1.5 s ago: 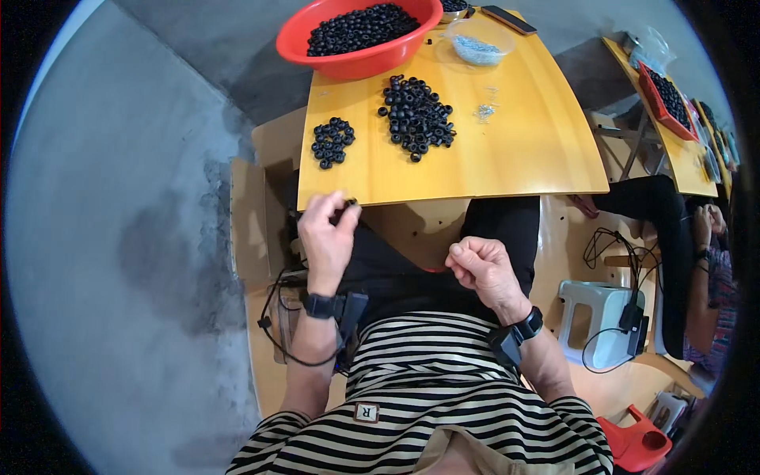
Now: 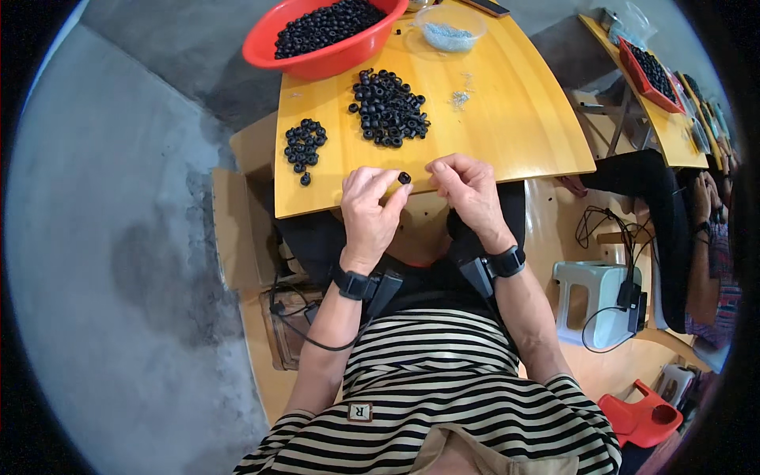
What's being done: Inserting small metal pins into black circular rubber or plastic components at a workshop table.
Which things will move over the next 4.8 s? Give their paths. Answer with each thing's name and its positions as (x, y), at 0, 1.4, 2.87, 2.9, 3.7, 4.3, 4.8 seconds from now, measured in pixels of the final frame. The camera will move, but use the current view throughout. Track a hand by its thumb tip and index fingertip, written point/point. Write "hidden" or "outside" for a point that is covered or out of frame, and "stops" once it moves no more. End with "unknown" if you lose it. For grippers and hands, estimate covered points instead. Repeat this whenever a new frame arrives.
black round plastic component: (404, 178) (409, 181) (428, 213) (428, 214) (430, 228) (434, 234) (431, 236)
left hand: (404, 185)/(395, 171) (409, 190)/(404, 178) (420, 220)/(423, 203) (420, 221)/(424, 204) (432, 240)/(430, 220) (436, 243)/(434, 224) (433, 252)/(428, 225)
right hand: (434, 165)/(428, 172) (466, 109)/(470, 111) (436, 222)/(439, 215) (437, 221)/(439, 216) (436, 229)/(441, 221) (441, 234)/(446, 226) (450, 212)/(441, 233)

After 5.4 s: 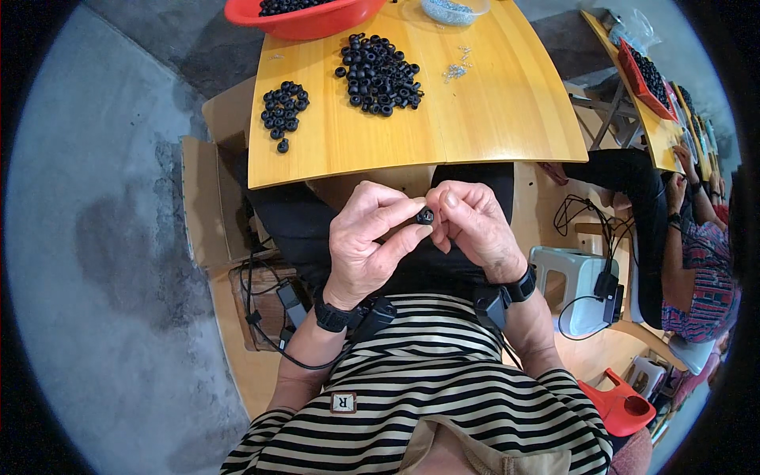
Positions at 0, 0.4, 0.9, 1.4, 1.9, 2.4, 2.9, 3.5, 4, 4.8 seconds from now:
black round plastic component: (424, 216) (417, 204) (391, 181) (395, 187) (396, 190) (419, 231) (427, 249) (431, 246) stops
small black plastic insert: hidden hidden (414, 105) (415, 105) (427, 108) (437, 222) (446, 230) (449, 225) (449, 240) (444, 241)
left hand: (425, 231)/(421, 203) (420, 215)/(415, 191) (394, 192)/(388, 174) (398, 199)/(391, 181) (400, 202)/(393, 183) (420, 247)/(420, 219) (425, 265)/(429, 234) (430, 261)/(432, 227) (429, 259)/(430, 228) (429, 254)/(431, 226)
right hand: (443, 192)/(430, 217) (423, 190)/(420, 213) (417, 130)/(419, 130) (421, 110)/(418, 104) (430, 110)/(430, 103) (446, 222)/(437, 211) (449, 236)/(447, 217) (454, 231)/(451, 216) (449, 249)/(448, 234) (444, 250)/(448, 234)

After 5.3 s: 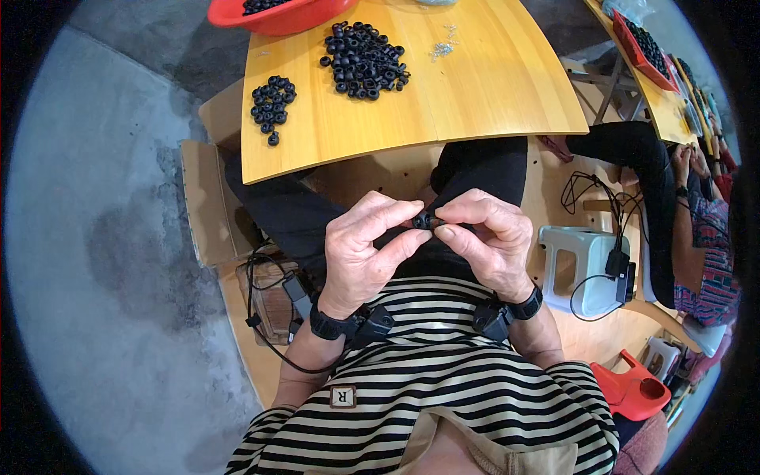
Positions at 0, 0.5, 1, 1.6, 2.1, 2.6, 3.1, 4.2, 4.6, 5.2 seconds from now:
black round plastic component: (422, 220) (422, 219) (421, 220) (428, 229) (439, 239) (437, 232) hidden (334, 179) (260, 149) (262, 144)
left hand: (424, 237)/(421, 204) (422, 235)/(421, 203) (421, 233)/(423, 205) (426, 241)/(430, 216) (437, 254)/(444, 229) (441, 250)/(439, 222) (432, 252)/(433, 232) (335, 191)/(331, 170) (268, 152)/(257, 147) (271, 162)/(258, 155)
right hand: (438, 232)/(442, 216) (440, 231)/(444, 215) (440, 231)/(444, 218) (439, 242)/(444, 223) (450, 255)/(433, 237) (442, 239)/(437, 235) (425, 244)/(416, 242) (415, 197)/(413, 218) (435, 149)/(435, 165) (389, 107)/(379, 90)

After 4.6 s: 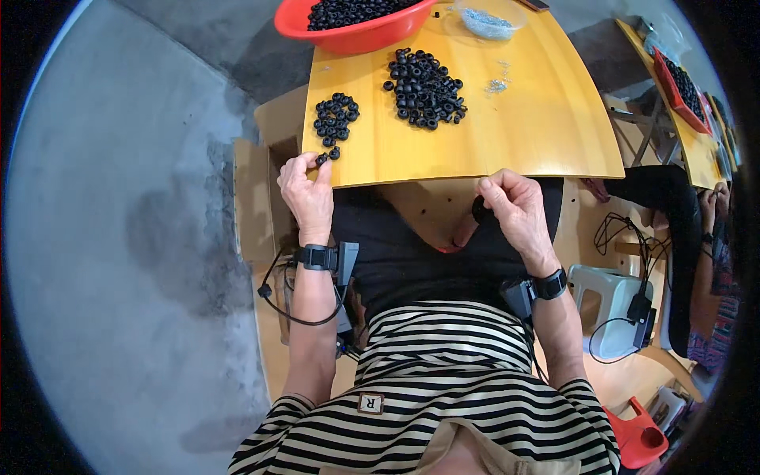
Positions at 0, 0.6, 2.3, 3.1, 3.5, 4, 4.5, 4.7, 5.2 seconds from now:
black round plastic component: (431, 125) (432, 123) (448, 201) (432, 199) (432, 199) (431, 199) (444, 197) stops
left hand: (326, 164)/(316, 158) (328, 174)/(317, 166) (447, 214)/(443, 193) (434, 211)/(428, 188) (433, 211)/(429, 190) (434, 208)/(430, 188) (444, 208)/(441, 188) stops
right hand: (482, 181)/(481, 196) (443, 137)/(436, 120) (463, 197)/(463, 187) (457, 126)/(458, 119) (488, 105)/(487, 83) (489, 135)/(487, 105) (536, 117)/(535, 106) (514, 122)/(516, 118) (497, 119)/(505, 119)

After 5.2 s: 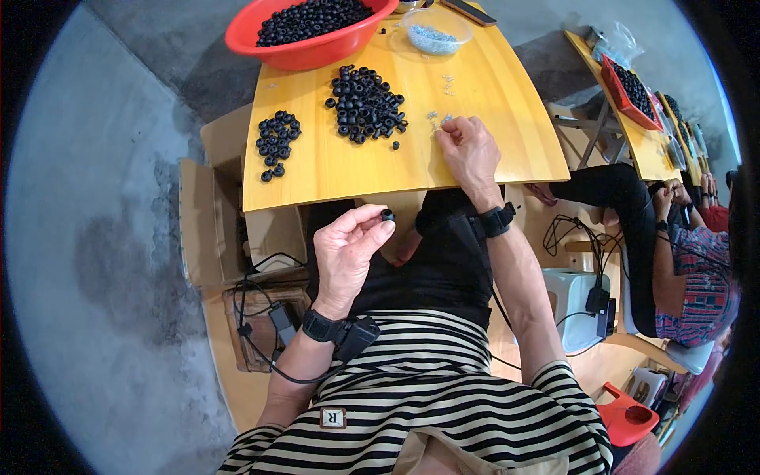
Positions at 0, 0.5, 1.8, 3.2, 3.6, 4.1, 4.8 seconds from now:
black round plastic component: (387, 215) (385, 216) (386, 218) (398, 241) (397, 238) hidden hidden
left hand: (389, 227)/(384, 206) (387, 228)/(383, 208) (387, 231)/(383, 210) (401, 253)/(397, 232) (396, 247)/(392, 227) (402, 261)/(403, 241) (400, 255)/(396, 231)
right hand: (439, 132)/(447, 132) (439, 126)/(446, 128) (431, 131)/(436, 132) (404, 243)/(411, 236) (406, 240)/(414, 236) (407, 251)/(416, 243) (401, 234)/(401, 251)

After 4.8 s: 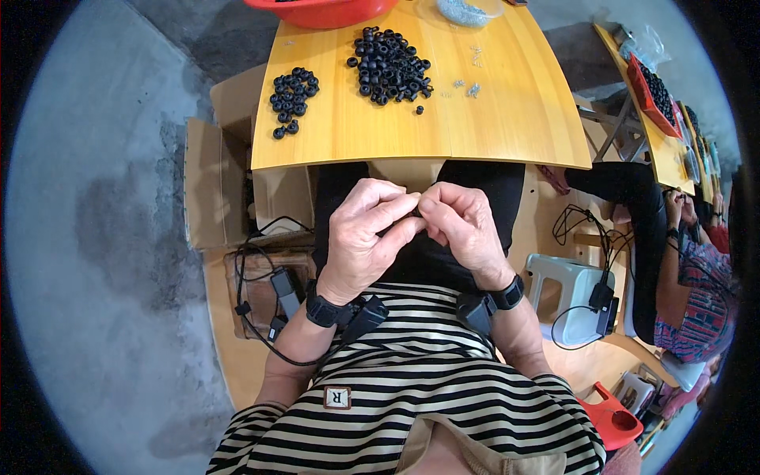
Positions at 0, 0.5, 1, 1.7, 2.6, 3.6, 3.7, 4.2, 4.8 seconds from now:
black round plastic component: hidden (405, 197) (409, 203) (427, 233) (424, 230) (428, 226) stops
small black plastic insert: (419, 110) (419, 110) (430, 145) (448, 208) (442, 206) (444, 225) stops
left hand: (418, 225)/(417, 198) (405, 213)/(401, 189) (410, 220)/(407, 193) (427, 250)/(432, 216) (425, 249)/(427, 214) (427, 242)/(429, 214) stops
right hand: (422, 201)/(420, 220) (429, 125)/(433, 119) (434, 136)/(431, 133) (455, 216)/(449, 197) (449, 216)/(444, 199) (444, 232)/(445, 219) (443, 232)/(445, 219) (439, 233)/(442, 220) (442, 239)/(444, 221)

